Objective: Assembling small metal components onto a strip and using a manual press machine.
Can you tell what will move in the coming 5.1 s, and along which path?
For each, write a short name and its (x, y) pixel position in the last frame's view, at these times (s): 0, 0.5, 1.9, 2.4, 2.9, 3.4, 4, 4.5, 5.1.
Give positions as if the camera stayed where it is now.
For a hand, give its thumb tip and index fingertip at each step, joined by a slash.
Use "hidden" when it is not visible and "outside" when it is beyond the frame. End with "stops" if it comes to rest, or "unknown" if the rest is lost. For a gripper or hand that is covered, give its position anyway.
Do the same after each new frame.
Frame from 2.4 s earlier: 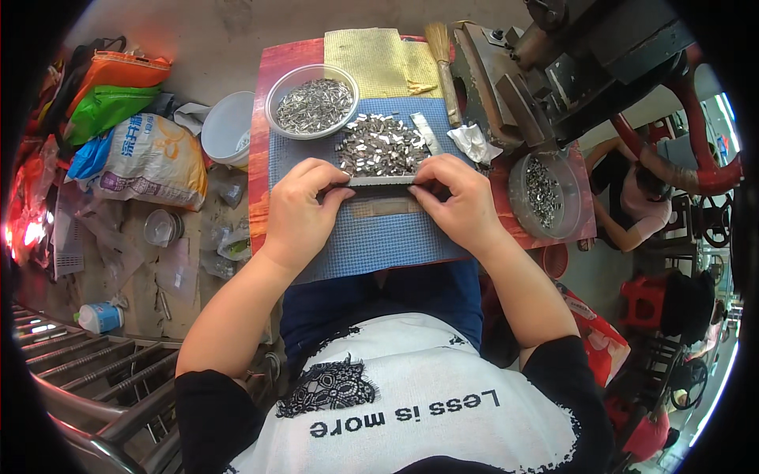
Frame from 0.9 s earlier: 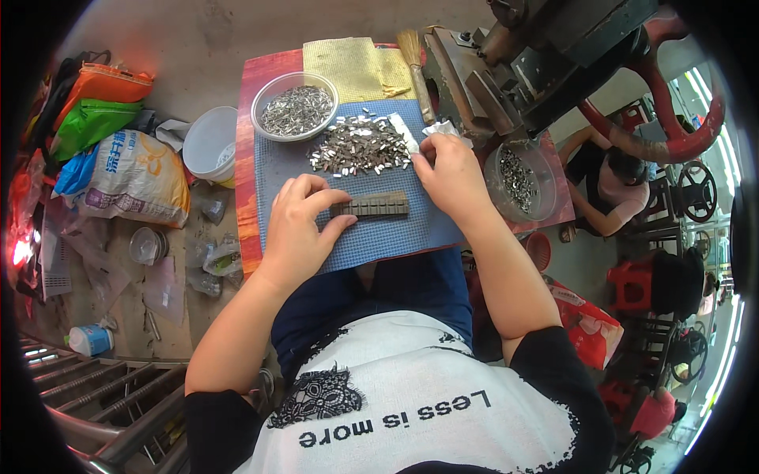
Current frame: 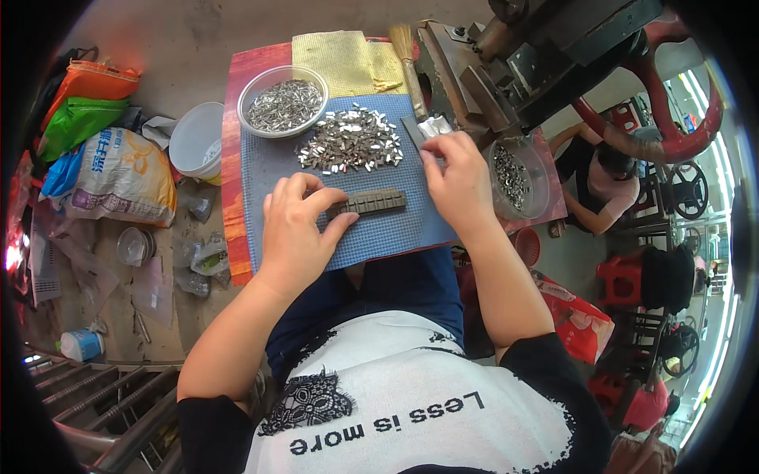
left hand: (346, 218)/(337, 198) (372, 172)/(379, 161) (318, 187)/(311, 181) (323, 202)/(317, 196) (333, 199)/(329, 191) (336, 180)/(332, 171) (336, 209)/(331, 199) (321, 173)/(319, 166) (326, 180)/(322, 173)
right hand: (426, 156)/(429, 149) (403, 158)/(404, 153) (408, 151)/(408, 145) (410, 161)/(407, 151) (399, 201)/(396, 192) (372, 171)/(375, 166) (385, 169)/(391, 161) (403, 174)/(409, 167) (389, 192)/(387, 183)

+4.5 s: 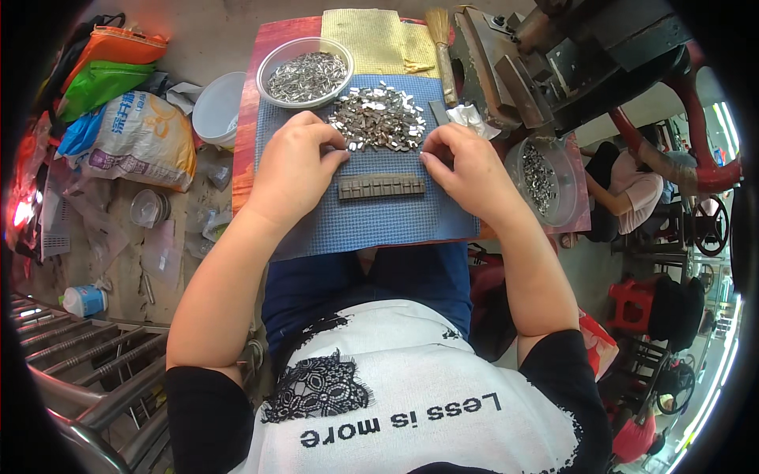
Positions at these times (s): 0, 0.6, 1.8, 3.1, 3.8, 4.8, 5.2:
left hand: (338, 150)/(337, 143) (343, 157)/(339, 150) (348, 203)/(344, 181) unknown
right hand: (425, 161)/(431, 154) (407, 177)/(406, 168) (398, 190)/(393, 178) (384, 187)/(382, 179) (390, 174)/(414, 165) (420, 166)/(435, 171) (333, 66)/(343, 65)

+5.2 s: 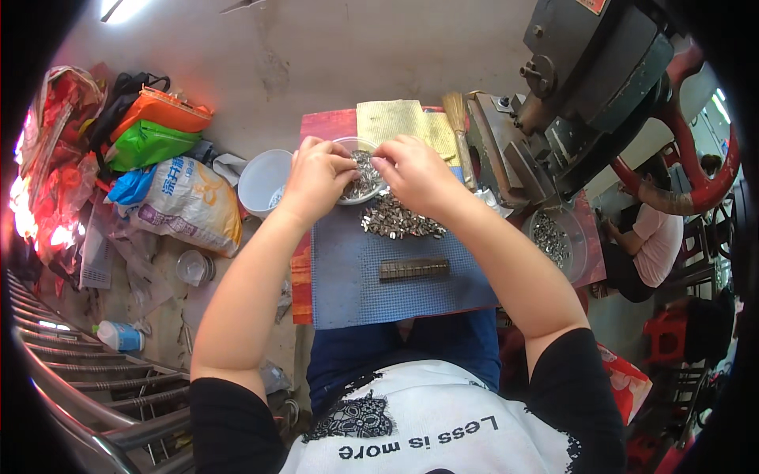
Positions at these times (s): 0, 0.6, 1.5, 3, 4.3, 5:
slotted dark metal jig block: (414, 269) (414, 269) (414, 269) (391, 267) (400, 267) (399, 267)
left hand: (354, 176)/(355, 168) (359, 177)/(365, 167) (356, 165)/(347, 157) (393, 277)/(377, 266) stops
right hand: (372, 165)/(379, 162) (350, 162)/(361, 161) (346, 150)/(353, 154) (397, 261)/(399, 252) (416, 263)/(416, 254) (414, 260)/(415, 252)

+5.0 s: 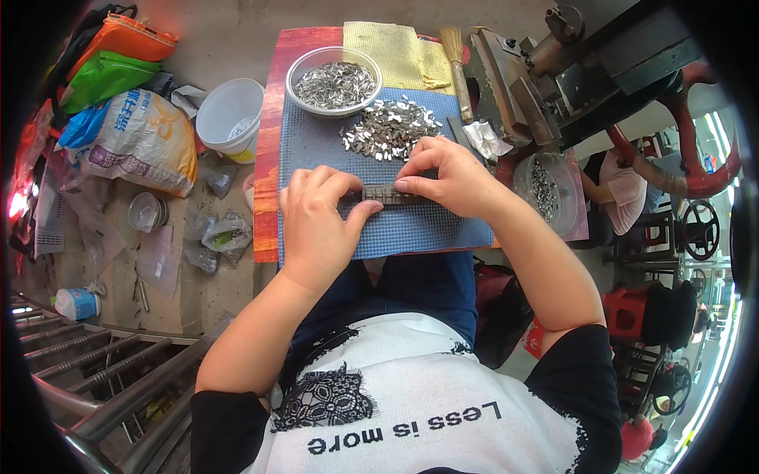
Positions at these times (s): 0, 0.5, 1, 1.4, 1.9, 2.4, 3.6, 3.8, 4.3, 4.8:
slotted dark metal jig block: (384, 194) (381, 194) (393, 195) (399, 194) (408, 196) (405, 193) (408, 193) (405, 199) (405, 199) (410, 205)
flat grey metal strip: (460, 135) (460, 135) (460, 135) (460, 135) (463, 139) (465, 143) (463, 140) (460, 148) (398, 191) (399, 203)
left hand: (374, 207)/(356, 195) (374, 206)/(356, 195) (374, 207)/(357, 195) (374, 208)/(356, 196) (376, 210)/(360, 196) (368, 207)/(356, 196) (373, 201)/(358, 190) (362, 194)/(352, 187) (364, 190)/(360, 189) (369, 213)/(361, 196)
right hand: (400, 189)/(401, 181) (398, 193)/(402, 182) (408, 194)/(413, 184) (434, 192)/(436, 187) (358, 79)/(365, 72) (459, 165)/(469, 157) (459, 160)/(473, 160) (465, 171)/(471, 162) (428, 205)/(425, 186) (419, 218)/(420, 195)

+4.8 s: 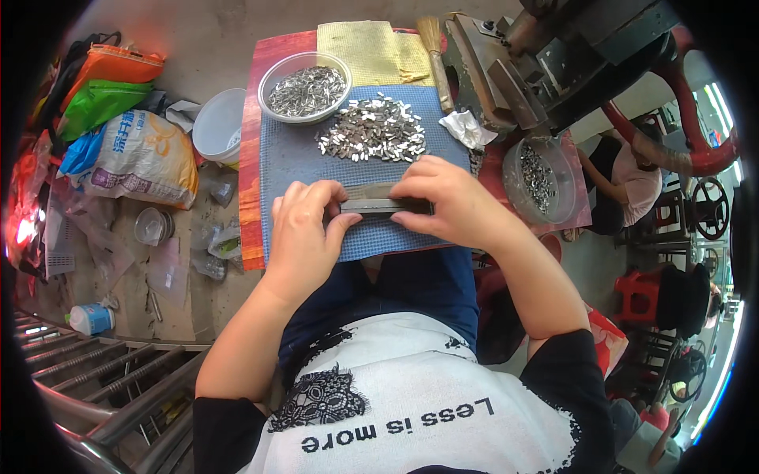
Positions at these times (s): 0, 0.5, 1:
slotted dark metal jig block: (377, 209) (546, 85) (534, 88)
flat grey metal strip: (375, 205) (529, 82) (515, 87)
left hand: (351, 216)/(341, 201) (507, 139)/(469, 43) (526, 134)/(481, 41)
right hand: (401, 218)/(399, 195) (534, 104)/(544, 100) (533, 88)/(532, 94)

